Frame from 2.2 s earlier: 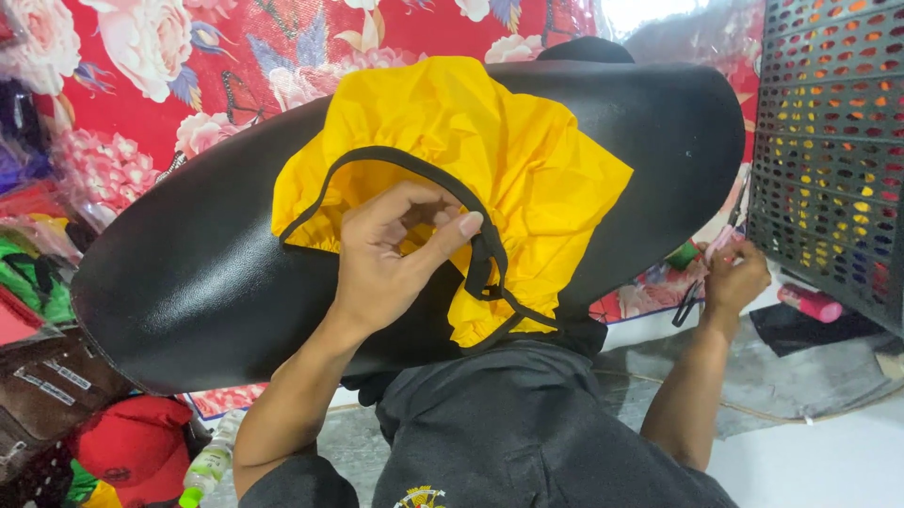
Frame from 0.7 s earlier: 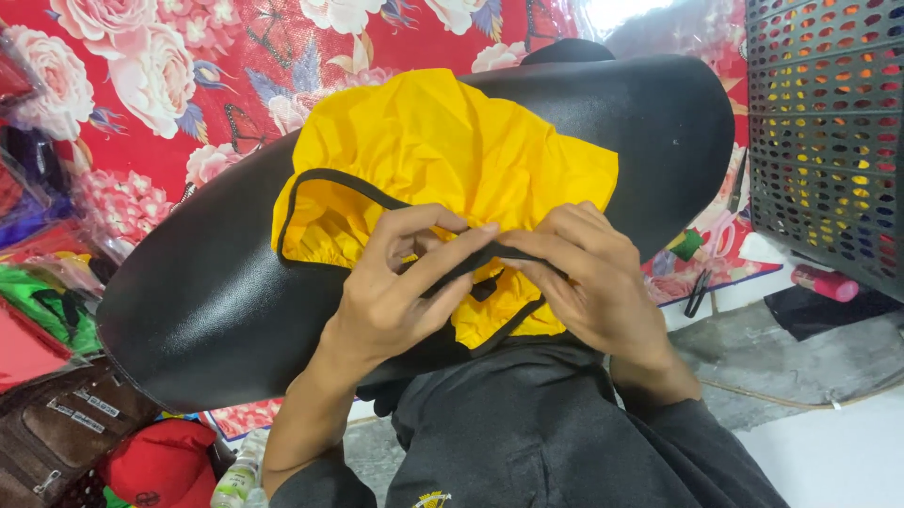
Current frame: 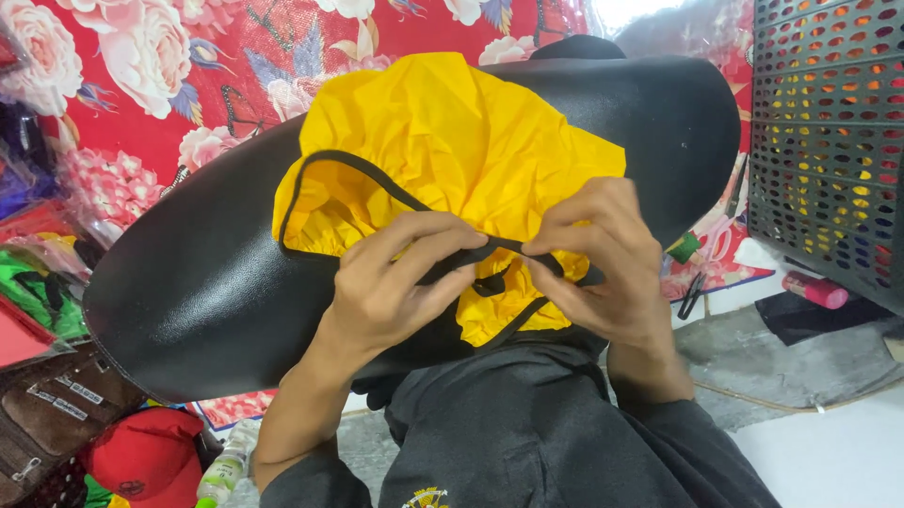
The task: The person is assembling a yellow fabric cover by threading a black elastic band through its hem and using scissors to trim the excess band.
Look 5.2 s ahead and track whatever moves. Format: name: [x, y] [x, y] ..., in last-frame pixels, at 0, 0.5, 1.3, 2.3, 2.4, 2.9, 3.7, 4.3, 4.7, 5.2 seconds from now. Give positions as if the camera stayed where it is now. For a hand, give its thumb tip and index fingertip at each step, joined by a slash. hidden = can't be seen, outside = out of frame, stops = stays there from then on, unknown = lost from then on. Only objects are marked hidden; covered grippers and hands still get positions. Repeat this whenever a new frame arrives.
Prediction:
yellow fabric cover with black elastic hem: [449, 176] [452, 176] [445, 167] [453, 171] [453, 171] [448, 164] [429, 157] [456, 162] [447, 155] [446, 161]
left hand: [481, 256]/[478, 240] [499, 271]/[468, 266] [456, 241]/[451, 248] [462, 236]/[456, 237] [464, 238]/[462, 235] [425, 223]/[442, 233] [392, 212]/[415, 228] [383, 228]/[388, 244] [452, 240]/[450, 223] [449, 246]/[447, 231]
right hand: [522, 242]/[525, 242] [544, 251]/[535, 265] [622, 216]/[611, 242] [610, 209]/[589, 214] [611, 209]/[589, 210] [622, 212]/[632, 228] [568, 238]/[567, 237] [703, 188]/[705, 197] [618, 203]/[623, 180] [638, 206]/[614, 208]

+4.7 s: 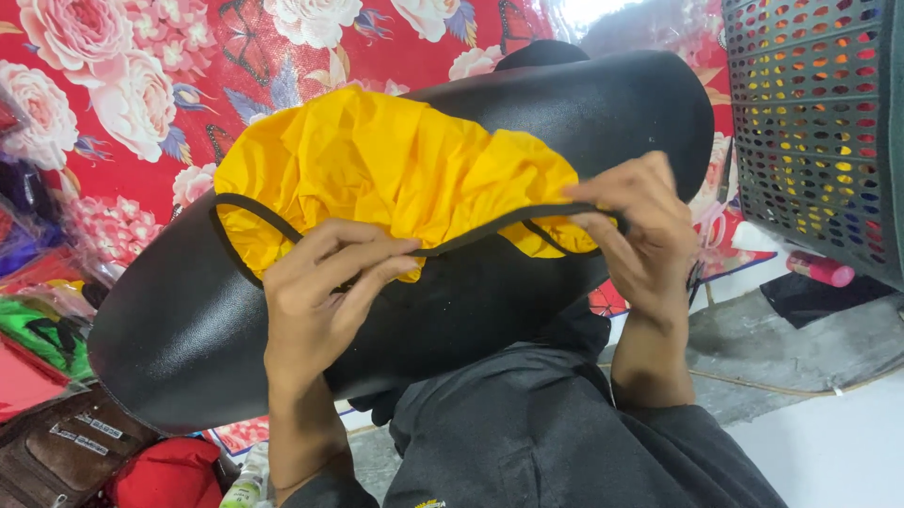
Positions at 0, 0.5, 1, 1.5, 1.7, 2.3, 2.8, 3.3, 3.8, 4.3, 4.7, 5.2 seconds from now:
yellow fabric cover with black elastic hem: [400, 181] [399, 187] [408, 185] [408, 181] [404, 180] [413, 203] [419, 202] [397, 209] [399, 201] [408, 196] [390, 199] [394, 209]
left hand: [411, 262]/[407, 246] [410, 268]/[406, 253] [352, 263]/[357, 288] [409, 243]/[425, 237] [323, 249]/[362, 250] [374, 283]/[379, 279] [348, 272]/[340, 263] [352, 251]/[370, 263] [345, 234]/[367, 241] [440, 280]/[438, 267] [392, 272]/[378, 273] [334, 273]/[303, 287]
right hand: [577, 209]/[580, 186] [594, 211]/[573, 214] [613, 213]/[627, 219] [587, 253]/[596, 265] [577, 211]/[569, 235] [631, 210]/[642, 210] [652, 204]/[664, 203] [593, 217]/[571, 232] [576, 220]/[589, 212] [566, 253]/[562, 279] [530, 232]/[529, 257] [583, 234]/[571, 259]

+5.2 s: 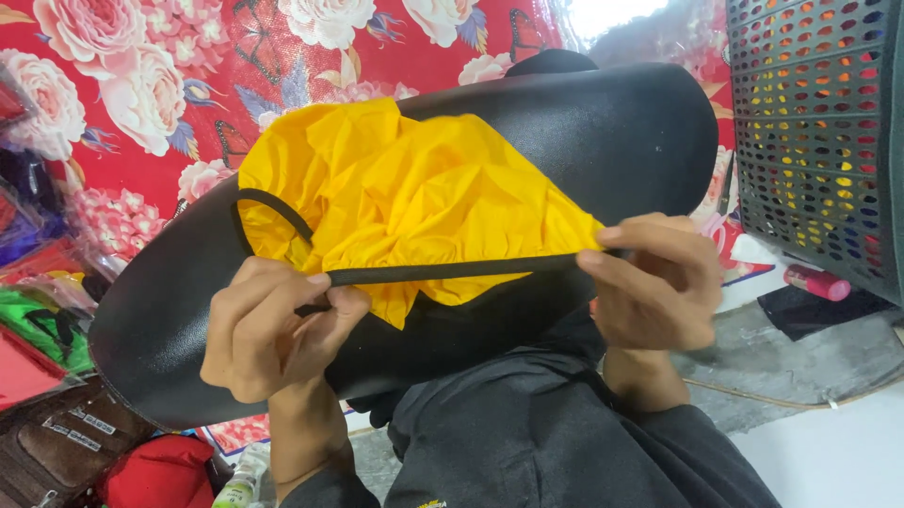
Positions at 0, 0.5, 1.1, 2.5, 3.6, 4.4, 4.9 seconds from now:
yellow fabric cover with black elastic hem: [407, 205] [411, 201] [407, 204] [394, 197] [471, 209] [470, 213] [465, 204]
left hand: [344, 267]/[315, 279] [346, 250]/[354, 247] [386, 257]/[385, 262] [314, 268]/[303, 290] [332, 255]/[321, 278] [327, 247]/[342, 277] [335, 249]/[358, 264]
right hand: [591, 237]/[579, 260] [591, 216]/[595, 211] [570, 214]/[552, 234] [529, 235]/[528, 233] [602, 230]/[621, 242] [596, 211]/[577, 237] [578, 236]/[582, 246]

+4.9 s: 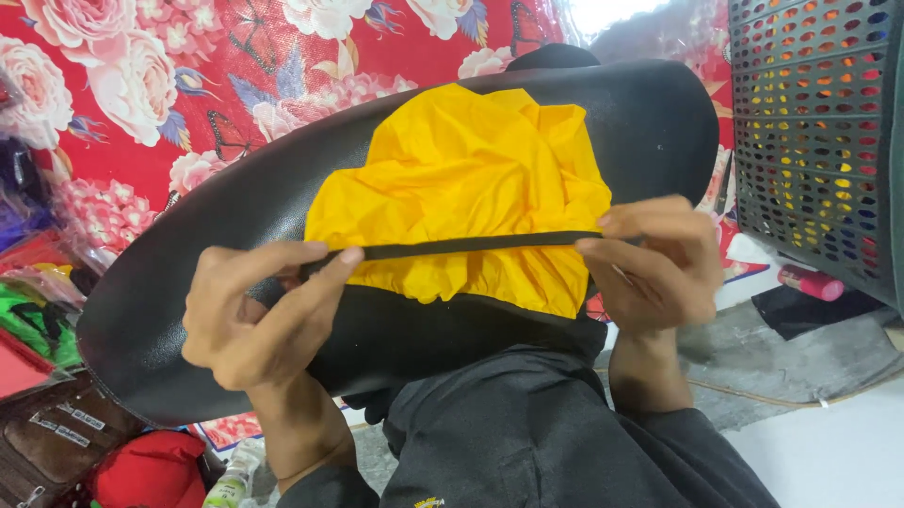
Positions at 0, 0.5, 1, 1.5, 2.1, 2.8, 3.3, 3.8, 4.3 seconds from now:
yellow fabric cover with black elastic hem: [469, 200] [475, 195] [472, 197] [465, 198] [489, 191] [476, 199] [472, 203] [448, 293] [276, 480]
left hand: [335, 246]/[359, 262] [434, 271]/[445, 280] [392, 249]/[392, 268] [361, 237]/[349, 255] [335, 242]/[316, 272] [373, 249]/[379, 258] [390, 264]/[391, 256] [98, 368]/[112, 387] outside
right hand: [582, 235]/[587, 244] [541, 283]/[560, 281] [528, 294]/[557, 272] [545, 274]/[528, 255] [611, 237]/[634, 259] [592, 229]/[575, 243] [592, 236]/[570, 234] [705, 280]/[679, 294] [889, 254]/[874, 272]

